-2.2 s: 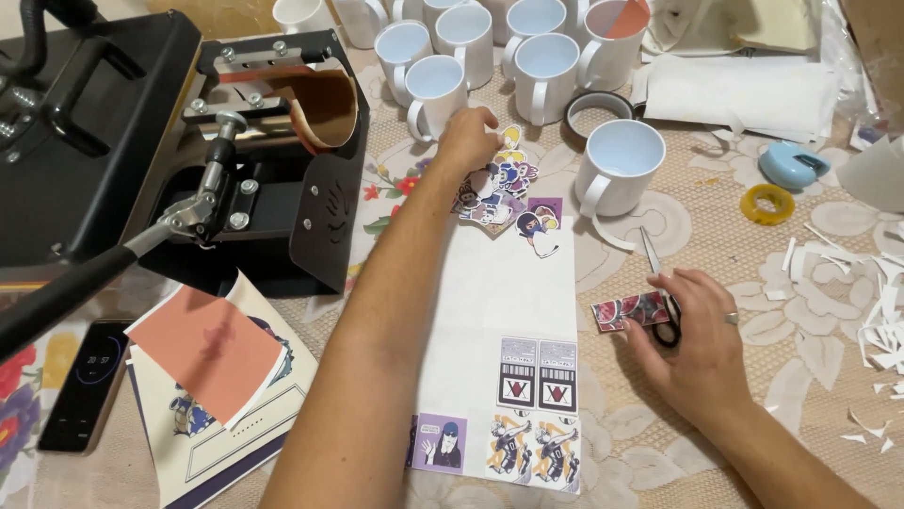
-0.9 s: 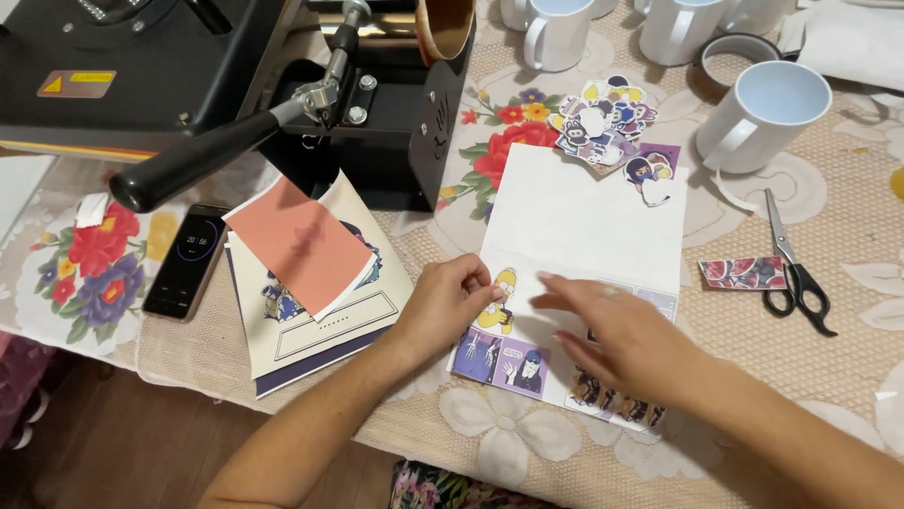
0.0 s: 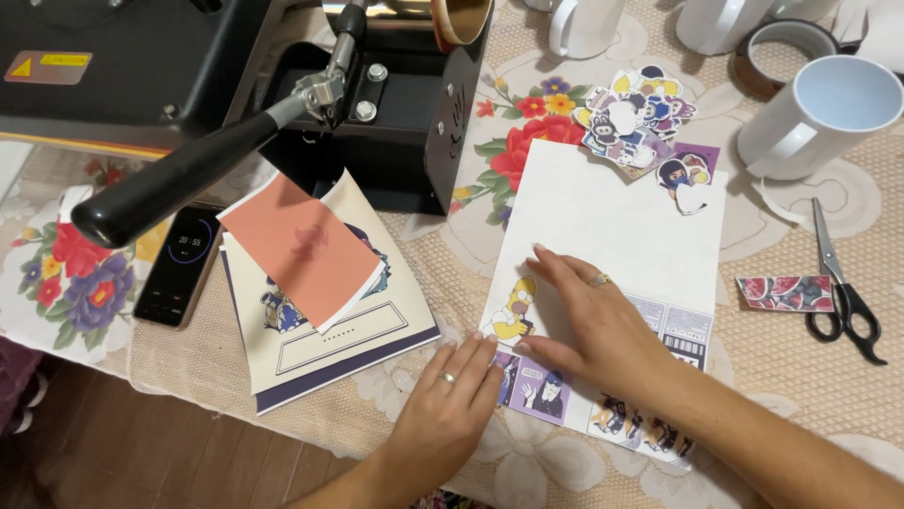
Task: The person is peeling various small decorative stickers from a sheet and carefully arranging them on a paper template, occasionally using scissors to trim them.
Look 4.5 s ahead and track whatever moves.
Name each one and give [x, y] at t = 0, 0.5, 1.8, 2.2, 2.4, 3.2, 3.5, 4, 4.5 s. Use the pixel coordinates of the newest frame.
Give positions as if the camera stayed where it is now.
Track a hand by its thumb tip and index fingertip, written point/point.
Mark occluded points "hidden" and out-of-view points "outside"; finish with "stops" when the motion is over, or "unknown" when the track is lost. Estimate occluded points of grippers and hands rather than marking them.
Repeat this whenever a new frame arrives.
Homer Simpson sticker: [513, 311] [536, 304] [587, 343] [583, 343] [633, 341] stops
red patterned rectangular sticker: [785, 293] [785, 293] [785, 293] [785, 293] [785, 293] [708, 406] [683, 433] [672, 444] [674, 442]
left hand: [471, 384]/[499, 368] [477, 396]/[501, 362] [557, 447]/[548, 399] [578, 481]/[563, 379] [568, 475]/[558, 377] [689, 412]/[701, 384] [681, 462]/[671, 454] [673, 453]/[659, 451] [676, 456]/[667, 451]
right hand: [520, 342]/[534, 249] [552, 270]/[569, 197] [565, 295]/[552, 238] [563, 317]/[556, 245] [635, 313]/[640, 242] [807, 458]/[829, 450] [738, 470]/[721, 449] [718, 459]/[696, 451] [716, 452]/[696, 443]

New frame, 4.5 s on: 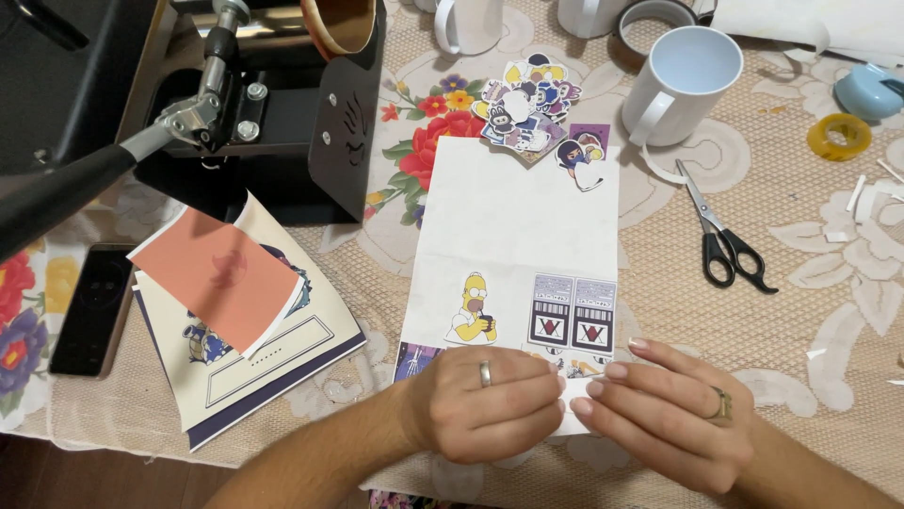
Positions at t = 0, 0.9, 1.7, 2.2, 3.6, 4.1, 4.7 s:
Homer Simpson sticker: [472, 311] [469, 297] [630, 251] stops
red patterned rectangular sticker: [575, 403] [428, 330] [447, 321] [435, 328] stops
left hand: [549, 412]/[547, 410] [410, 327]/[415, 326] [428, 314]/[423, 330] [412, 391]/[435, 362] [420, 392]/[433, 346] [423, 394]/[441, 343] [417, 402]/[449, 343]
right hand: [602, 404]/[583, 399] [477, 327]/[453, 263] [466, 325]/[461, 302] [458, 325]/[459, 299] stops

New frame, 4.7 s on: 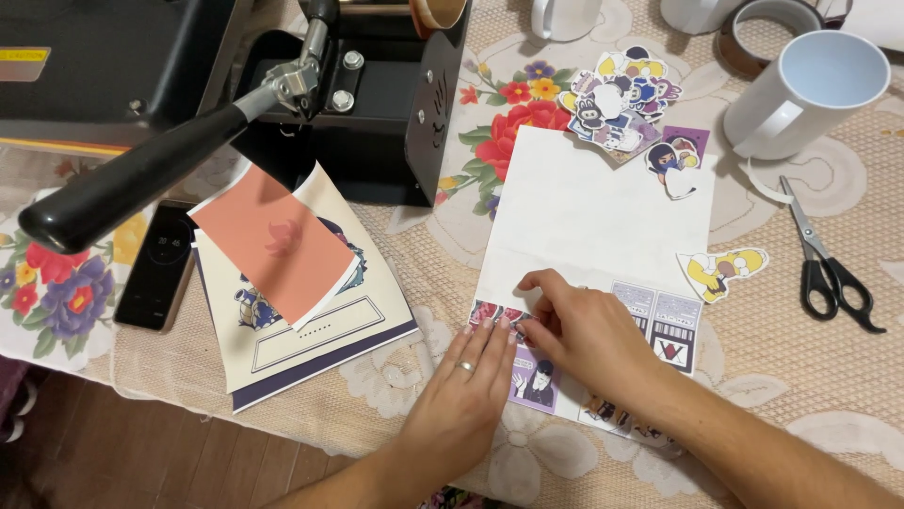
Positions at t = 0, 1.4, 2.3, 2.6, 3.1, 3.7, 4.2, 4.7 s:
Homer Simpson sticker: [719, 271] [719, 271] [719, 271] [731, 262] [766, 245] [768, 267] stops
red patterned rectangular sticker: [500, 320] [529, 322] stops
black-handled scissors: [819, 254] [819, 254] [819, 254] [819, 254] [819, 254] [819, 254] [838, 253] [850, 258]
left hand: [475, 398]/[514, 342] [554, 403]/[534, 324] [543, 393]/[558, 316] [536, 386]/[557, 321] [543, 391]/[564, 318] [663, 213]/[669, 204] [764, 207]/[775, 202] [815, 193]/[820, 184]
right hand: [526, 326]/[523, 293] [582, 300]/[575, 243] [778, 262]/[796, 220] [718, 295]/[765, 211] [808, 244]/[812, 209] [898, 233]/outside [829, 293]/[837, 228] [855, 307]/[862, 253]

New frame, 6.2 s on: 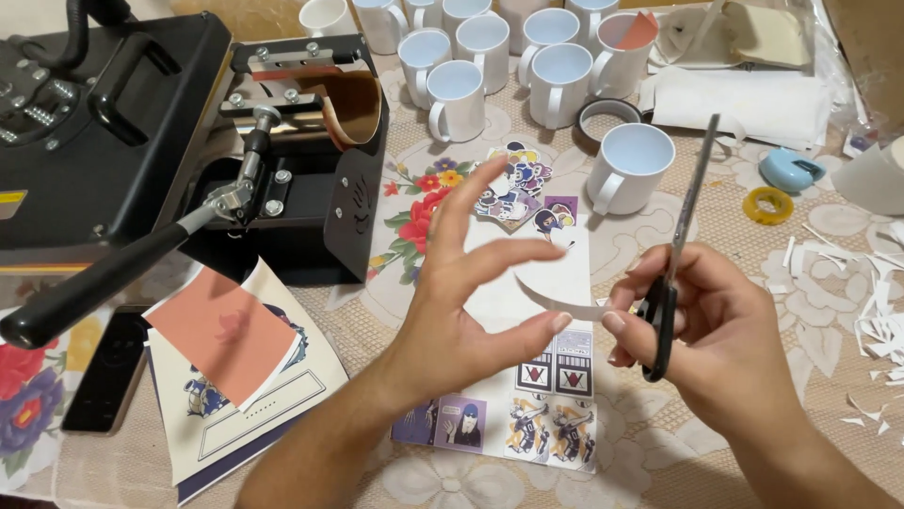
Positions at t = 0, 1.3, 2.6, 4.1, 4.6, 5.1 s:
black-handled scissors: [671, 271] [583, 361] [585, 363] [727, 276] [730, 311] [683, 294]
curled white tape strip: [558, 303] [544, 279] hidden hidden hidden [632, 276]
small white tape piece: hidden hidden [513, 300] [572, 267] [715, 267] [465, 274]
left hand: [563, 322]/[563, 262] [516, 292]/[512, 288] [509, 287]/[507, 283] [573, 256]/[565, 268] [714, 266]/[706, 267] [462, 265]/[464, 268]
right hand: [610, 322]/[642, 283] [582, 415]/[581, 386] [604, 399]/[578, 369] [695, 324]/[722, 289] [695, 335]/[732, 301] [646, 301]/[649, 286]

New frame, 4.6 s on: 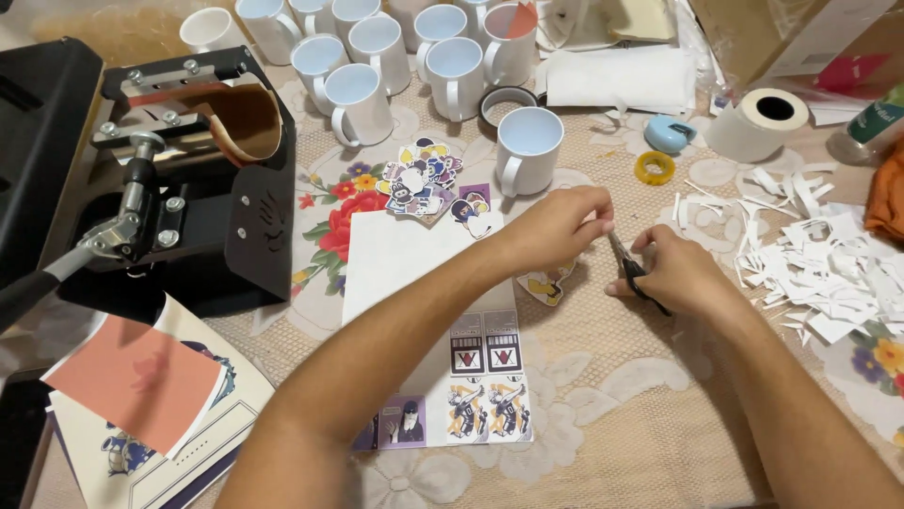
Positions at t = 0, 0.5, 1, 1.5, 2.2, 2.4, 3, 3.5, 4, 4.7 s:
black-handled scissors: [627, 264] [593, 256] stops
small white tape piece: [607, 226] [375, 270] [336, 318] [335, 319] [338, 308] [343, 309] [346, 311] [417, 340] [478, 327] [484, 325]
purple square sticker with dark figure: [475, 195] [475, 195] hidden hidden [412, 305] [410, 369] [413, 367] stops
left hand: [606, 226]/[600, 228] [369, 262]/[373, 264] [327, 309]/[334, 314] [326, 312]/[333, 317] [332, 307]/[337, 312] [335, 304]/[342, 310] [341, 305]/[346, 310] [414, 331]/[419, 336] [473, 315]/[477, 321] [476, 313]/[477, 303]
right hand: [609, 292]/[637, 256] [560, 269]/[561, 254] [475, 206]/[457, 182] [481, 213]/[469, 186] [417, 272]/[393, 242] [409, 350]/[389, 310] [413, 353]/[387, 318] [446, 364]/[439, 345] [480, 339]/[474, 331] [487, 334]/[483, 330]

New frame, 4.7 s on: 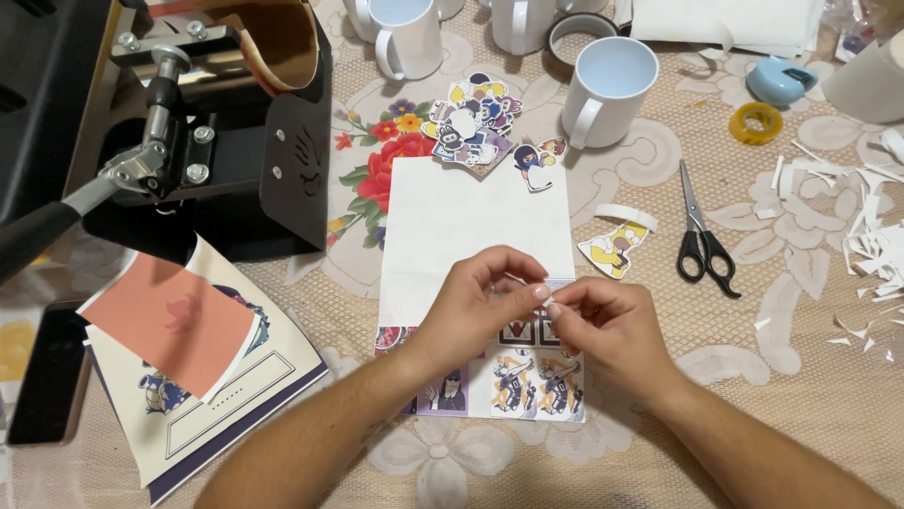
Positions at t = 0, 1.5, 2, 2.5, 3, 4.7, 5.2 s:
small white tape piece: [547, 300] [508, 272] [430, 300] [358, 296] [332, 286] hidden hidden
purple square sticker with dark figure: [464, 341] [464, 341] [464, 341] [456, 313] [393, 294] [402, 304] [402, 304]
left hand: [542, 287]/[540, 275] [496, 271]/[499, 274] [421, 299]/[425, 302] [347, 297]/[351, 298] [329, 284]/[333, 284] [380, 292]/[380, 289] [423, 352]/[422, 340]
right hand: [547, 309]/[543, 304] [787, 188]/[794, 187] [492, 348]/[493, 312] [473, 322]/[464, 315] [405, 296]/[385, 253] unknown

